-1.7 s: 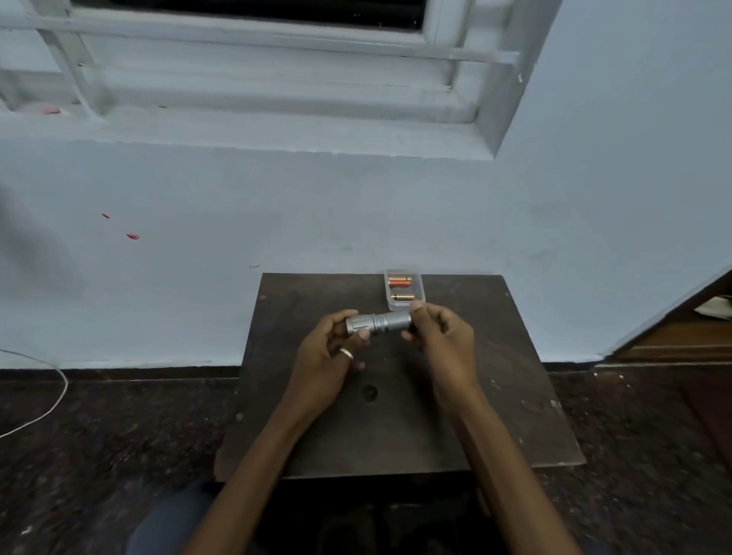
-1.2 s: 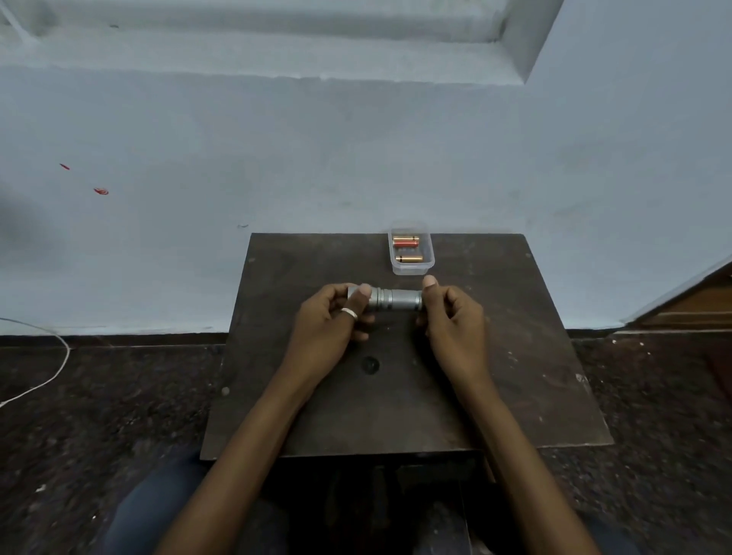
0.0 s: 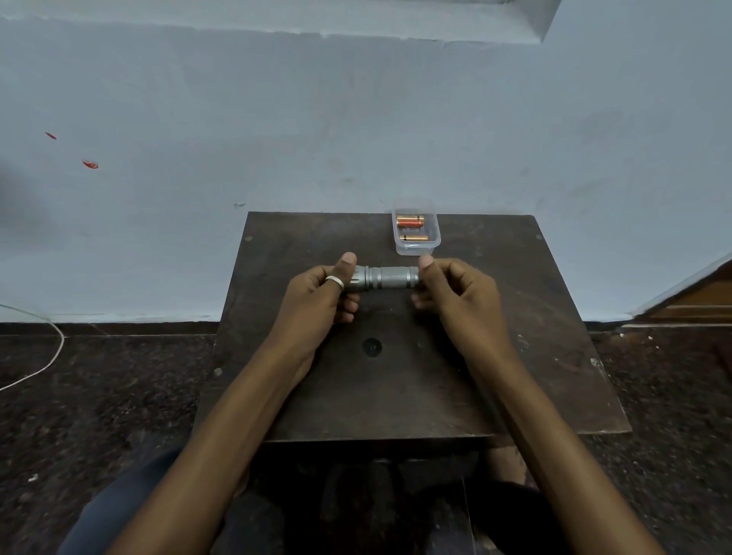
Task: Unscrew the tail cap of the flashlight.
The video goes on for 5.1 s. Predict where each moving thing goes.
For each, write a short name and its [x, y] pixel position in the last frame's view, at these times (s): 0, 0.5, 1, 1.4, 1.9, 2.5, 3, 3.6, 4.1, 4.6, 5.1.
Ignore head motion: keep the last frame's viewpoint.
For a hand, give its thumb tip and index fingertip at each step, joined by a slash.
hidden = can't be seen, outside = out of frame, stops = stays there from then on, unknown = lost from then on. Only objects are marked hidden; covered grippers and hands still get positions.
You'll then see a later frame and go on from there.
silver flashlight body: [381, 278] [383, 281] [385, 278] [383, 275] [384, 275] [386, 279] [383, 276] [383, 278] [381, 277] [380, 276] [370, 267]
flashlight tail cap: [420, 277] [423, 279] [428, 276] [426, 272] [428, 274] [430, 280] [426, 277] [427, 278] [423, 279] [421, 278] [436, 275]
left hand: [349, 252]/[361, 277] [348, 255]/[362, 279] [351, 252]/[365, 273] [346, 252]/[360, 270] [349, 253]/[363, 270] [351, 253]/[364, 273] [347, 251]/[362, 271] [347, 251]/[362, 272] [345, 249]/[360, 271] [342, 249]/[359, 269] [332, 245]/[347, 267]
right hand: [424, 260]/[414, 276] [430, 263]/[417, 275] [434, 261]/[425, 267] [430, 277]/[422, 255] [427, 281]/[421, 260] [433, 262]/[425, 262] [430, 266]/[424, 265] [433, 262]/[421, 278] [429, 266]/[418, 279] [425, 271]/[417, 271] [428, 286]/[430, 258]

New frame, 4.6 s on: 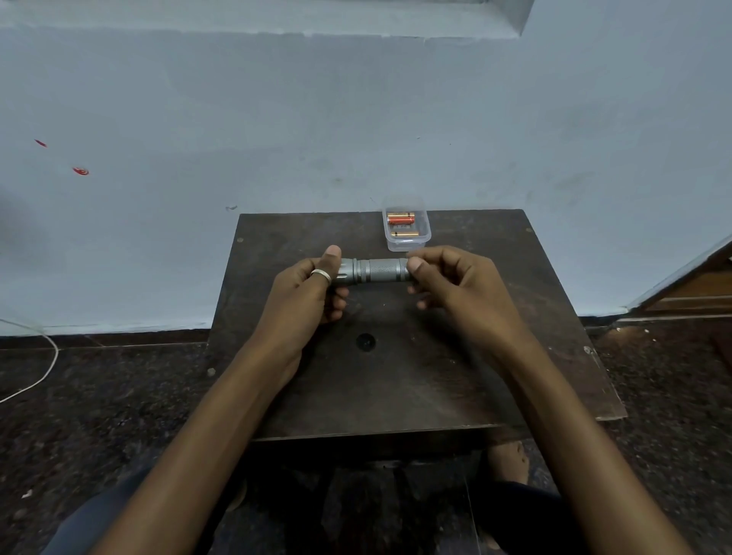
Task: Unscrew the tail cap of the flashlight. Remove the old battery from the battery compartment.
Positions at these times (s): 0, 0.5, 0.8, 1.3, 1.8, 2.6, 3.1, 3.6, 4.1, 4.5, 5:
silver flashlight body: [371, 270] [361, 261] [360, 261] [361, 262] [368, 255] [365, 259] [328, 249] [314, 260] stops
flashlight tail cap: [411, 269] [426, 267] [423, 281] [417, 278] stops
black battery holder: hidden hidden hidden hidden hidden hidden [433, 235] [424, 246] [413, 265] [393, 274] [382, 273]
grey battery with orange end: hidden hidden hidden hidden hidden hidden hidden hidden [413, 273] [390, 282] [381, 273]
yellow and silver battery: hidden hidden hidden hidden hidden hidden [432, 228] [423, 239] [411, 258] [391, 263] hidden
left hand: [333, 244]/[350, 265] [322, 241]/[338, 262] [320, 241]/[337, 262] [319, 239]/[336, 260] [331, 234]/[343, 240] [365, 275]/[358, 232] [340, 269]/[324, 245] [352, 302]/[292, 264] [377, 274]/[386, 281] [383, 272]/[405, 282] [372, 269]/[395, 281]
right hand: [416, 264]/[408, 264] [419, 280]/[420, 251] [422, 289]/[422, 270] [435, 244]/[430, 237] [409, 250]/[396, 251] [414, 249]/[405, 242] [453, 228]/[444, 224] [443, 238]/[435, 234] [428, 250]/[429, 250] [404, 271]/[406, 253] [374, 298]/[395, 256]

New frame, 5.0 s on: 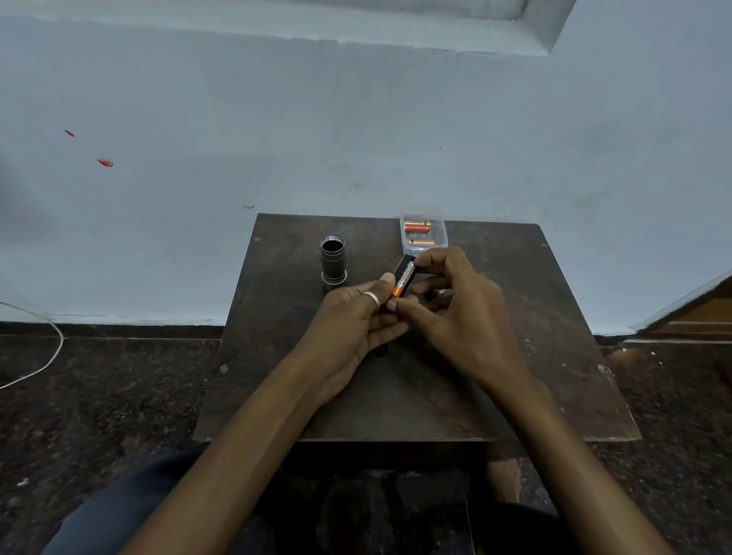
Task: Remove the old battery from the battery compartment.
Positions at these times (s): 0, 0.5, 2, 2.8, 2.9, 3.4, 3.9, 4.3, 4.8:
grey battery with orange end: [404, 279] [411, 284] [481, 253] [449, 291] stops
left hand: [391, 275]/[414, 288] [395, 280]/[415, 301] [388, 277]/[408, 294] [386, 280]/[407, 297] [386, 278]/[408, 293] [401, 283]/[415, 280] [395, 279]/[416, 287] [395, 281]/[415, 290] [399, 288]/[422, 296]
right hand: [392, 303]/[415, 263] [406, 300]/[415, 256] [478, 250]/[482, 249] [469, 268]/[462, 273] [444, 265]/[441, 263] [400, 307]/[406, 256] [395, 311]/[413, 265] [406, 302]/[412, 269] [406, 312]/[408, 281]

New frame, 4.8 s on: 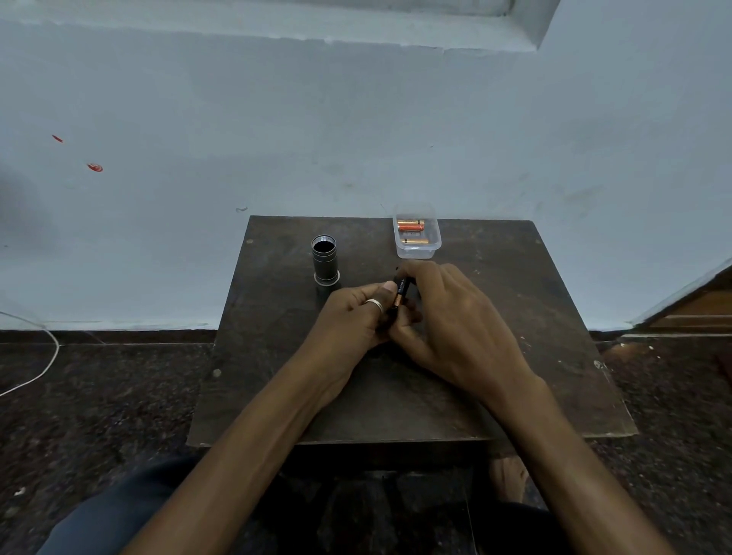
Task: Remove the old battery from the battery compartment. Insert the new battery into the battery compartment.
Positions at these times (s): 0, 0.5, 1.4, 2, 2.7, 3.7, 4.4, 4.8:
black and copper battery: [401, 293] [427, 292] [463, 290] [447, 288] stops
yellow and silver battery: hidden hidden [393, 290] [396, 286] [398, 282] [430, 268] [454, 285] [454, 285]
left hand: [392, 288]/[415, 295] [388, 283]/[412, 293] [386, 283]/[399, 290] [383, 281]/[410, 287] [388, 279]/[403, 283] [385, 281]/[407, 290] [382, 281]/[396, 285] [385, 280]/[407, 288]
right hand: [399, 312]/[401, 280] [398, 301]/[391, 277] [467, 289]/[474, 283] [400, 294]/[407, 267] [392, 310]/[407, 264] [430, 265]/[447, 250] [470, 282]/[473, 266] [455, 239]/[451, 233]

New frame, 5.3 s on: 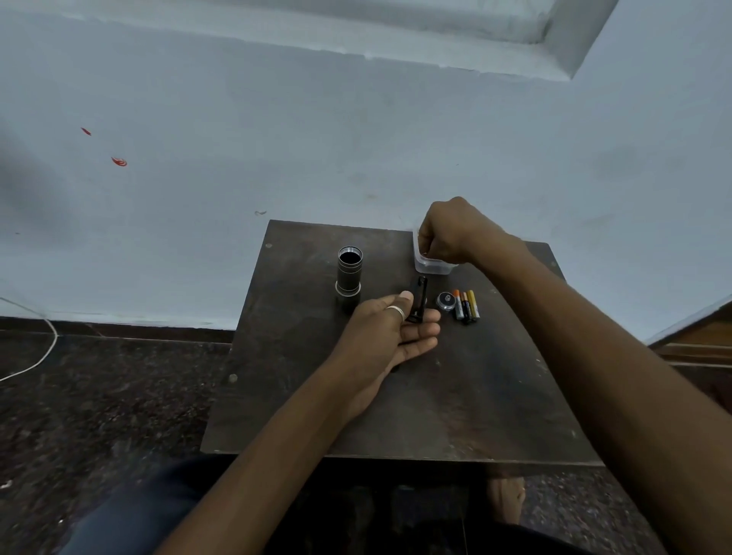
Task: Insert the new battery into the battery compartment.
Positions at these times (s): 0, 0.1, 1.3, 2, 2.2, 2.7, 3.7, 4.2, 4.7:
gold battery: [428, 253] [426, 252] [413, 293] [418, 286] [416, 286] hidden hidden hidden hidden
red battery: [430, 244] [430, 244] [430, 244] [430, 244] [430, 244] [430, 244] [430, 264] [429, 278] [409, 290]
left hand: [408, 296]/[427, 302] [406, 295]/[427, 302] [399, 288]/[425, 296] [421, 293]/[438, 291] [420, 293]/[422, 283] [404, 297]/[417, 294] [400, 298]/[408, 295] [399, 300]/[413, 298] [399, 296]/[419, 296]
right hand: [438, 243]/[430, 256] [434, 245]/[428, 249] [406, 321]/[418, 271] [417, 317]/[423, 266] [412, 318]/[427, 262] [454, 259]/[448, 252] [437, 243]/[428, 243] [439, 267]/[442, 259] [411, 311]/[411, 306]

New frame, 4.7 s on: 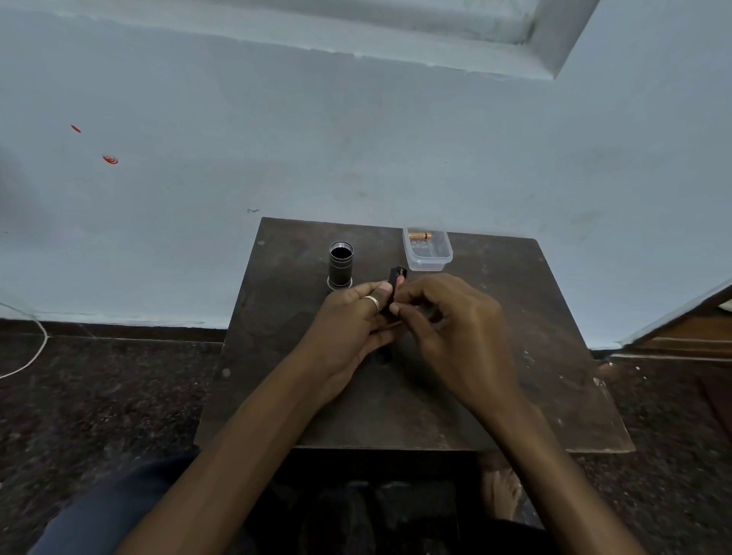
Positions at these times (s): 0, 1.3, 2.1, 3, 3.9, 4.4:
gold battery: [420, 236] [420, 236] hidden [452, 262] [416, 291] [402, 292]
right hand: [401, 305]/[401, 299] [410, 300]/[417, 268] [431, 237]/[422, 239] [456, 252]/[462, 246] [424, 290]/[424, 274] [402, 310]/[407, 271]

